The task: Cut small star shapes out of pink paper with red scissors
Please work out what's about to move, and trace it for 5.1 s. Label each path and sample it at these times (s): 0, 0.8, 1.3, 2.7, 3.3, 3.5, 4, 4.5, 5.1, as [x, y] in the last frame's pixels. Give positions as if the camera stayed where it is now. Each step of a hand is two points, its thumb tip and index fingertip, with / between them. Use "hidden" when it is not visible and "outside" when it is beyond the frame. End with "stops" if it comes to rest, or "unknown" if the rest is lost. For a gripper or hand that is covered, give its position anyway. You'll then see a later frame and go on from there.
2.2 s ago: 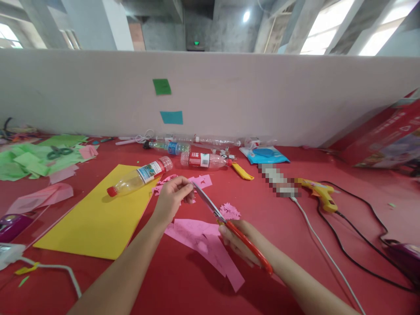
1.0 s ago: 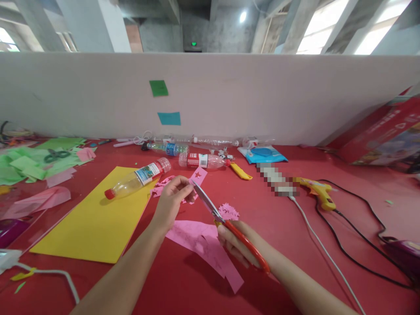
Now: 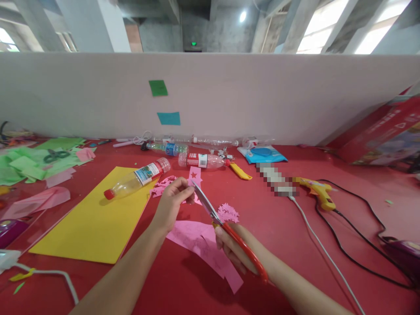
left hand: [194, 187]/[189, 194] [193, 186]/[190, 193] [187, 183]/[185, 189] stops

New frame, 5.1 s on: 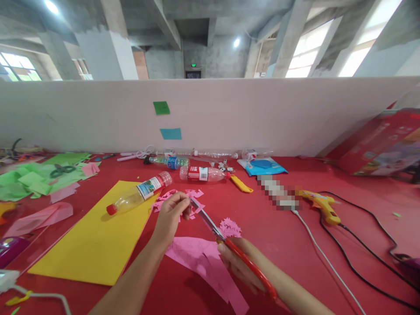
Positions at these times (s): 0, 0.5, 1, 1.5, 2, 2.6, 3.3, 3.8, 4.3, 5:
red-handled scissors: [230, 244] [232, 244] [232, 246] [232, 245] [229, 249] [235, 232] [262, 216] [256, 219] [243, 217] [245, 216]
left hand: [189, 199]/[191, 207] [190, 201]/[188, 210] [190, 203]/[185, 215] [190, 204]/[186, 214] [190, 205]/[187, 215] [193, 205]/[187, 214] [219, 225]/[218, 223] [217, 206]/[219, 218] [201, 221]/[205, 212] [210, 260]/[222, 257]
right hand: [213, 243]/[229, 265] [218, 241]/[227, 266] [219, 245]/[229, 267] [215, 247]/[230, 265] [210, 250]/[227, 268] [219, 232]/[231, 248] [239, 219]/[250, 238] [235, 224]/[246, 240] [227, 223]/[237, 235] [229, 222]/[238, 233]

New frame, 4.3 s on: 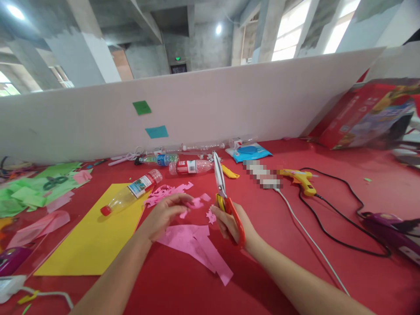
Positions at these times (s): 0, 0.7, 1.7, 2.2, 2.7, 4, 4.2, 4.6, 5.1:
red-handled scissors: [225, 200] [227, 199] [224, 201] [222, 206] [213, 217] [220, 217] [219, 219] [216, 218] [222, 230]
long pink paper strip: [213, 255] [214, 257] [208, 217] [205, 215] [184, 207] [175, 204] [172, 207] [170, 211] [179, 215]
left hand: [187, 209]/[192, 201] [201, 243]/[212, 238] [192, 208]/[190, 209] [200, 208]/[204, 213] [188, 201]/[184, 207] [179, 195]/[184, 202] [178, 194]/[182, 202] [174, 193]/[179, 202] [183, 199]/[187, 212]
right hand: [211, 208]/[221, 217] [213, 206]/[222, 215] [210, 206]/[218, 216] [206, 217]/[214, 220] [204, 222]/[222, 226] [211, 223]/[228, 225] [205, 225]/[227, 229] [203, 227]/[226, 230] [205, 239]/[225, 246]

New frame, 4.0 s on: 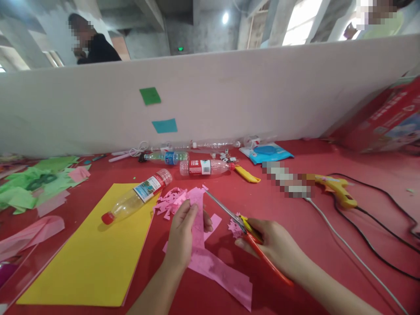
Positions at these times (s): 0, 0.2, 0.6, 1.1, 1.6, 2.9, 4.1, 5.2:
red-handled scissors: [245, 230] [247, 235] [246, 235] [256, 252] [243, 237] [251, 255] stops
long pink paper strip: [197, 219] [196, 226] [197, 234] [212, 245] [203, 241] [208, 252] [205, 248] [230, 236]
left hand: [198, 204]/[203, 212] [197, 203]/[202, 212] [194, 202]/[199, 213] [206, 211]/[211, 227] [198, 209]/[199, 218] [204, 213]/[204, 228] [201, 211]/[200, 224] [202, 209]/[205, 227]
right hand: [235, 238]/[257, 241] [231, 242]/[258, 247] [231, 246]/[259, 250] [238, 265]/[259, 271] [229, 252]/[244, 260] [231, 261]/[257, 275] [231, 262]/[258, 271] [231, 258]/[247, 280]

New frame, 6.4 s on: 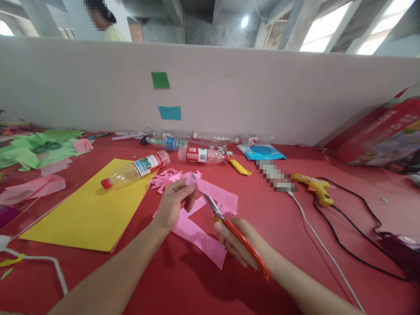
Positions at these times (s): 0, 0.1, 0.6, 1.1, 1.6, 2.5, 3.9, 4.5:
long pink paper strip: [214, 194] [214, 194] [205, 201] [185, 197] [180, 201] [180, 198] [168, 186] [166, 186]
left hand: [196, 183]/[193, 197] [196, 183]/[193, 197] [190, 180]/[183, 194] [188, 175]/[186, 181] [192, 175]/[190, 182] [192, 177]/[188, 187] [186, 176]/[190, 196] [184, 179]/[188, 191]
right hand: [207, 221]/[224, 242] [206, 223]/[223, 242] [208, 227]/[228, 239] [209, 222]/[230, 237] [214, 221]/[230, 237] [216, 217]/[230, 239] [210, 220]/[226, 239] [207, 222]/[224, 243]

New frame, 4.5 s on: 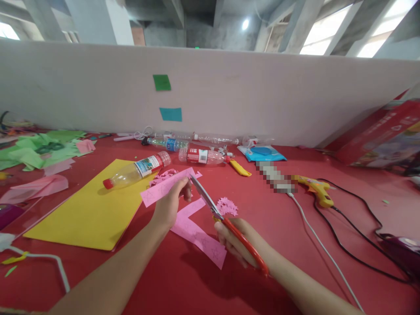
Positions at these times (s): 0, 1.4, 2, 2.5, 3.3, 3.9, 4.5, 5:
red-handled scissors: [226, 223] [235, 208] [227, 217] [229, 215] [227, 221] [228, 221] [229, 217] [229, 216]
long pink paper strip: [167, 186] [184, 170] [188, 180] [194, 201] [191, 207] [192, 206] [193, 199] [188, 181]
left hand: [185, 179]/[189, 191] [178, 173]/[180, 168] [187, 175]/[188, 183] [189, 177]/[187, 187] [189, 179]/[188, 186] [190, 181]/[187, 189] [194, 181]/[192, 184] [187, 177]/[190, 181]
right hand: [208, 222]/[224, 242] [219, 205]/[231, 226] [211, 223]/[230, 233] [215, 219]/[230, 237] [212, 219]/[225, 243] [211, 218]/[226, 242] [210, 218]/[229, 234] [215, 218]/[232, 234]

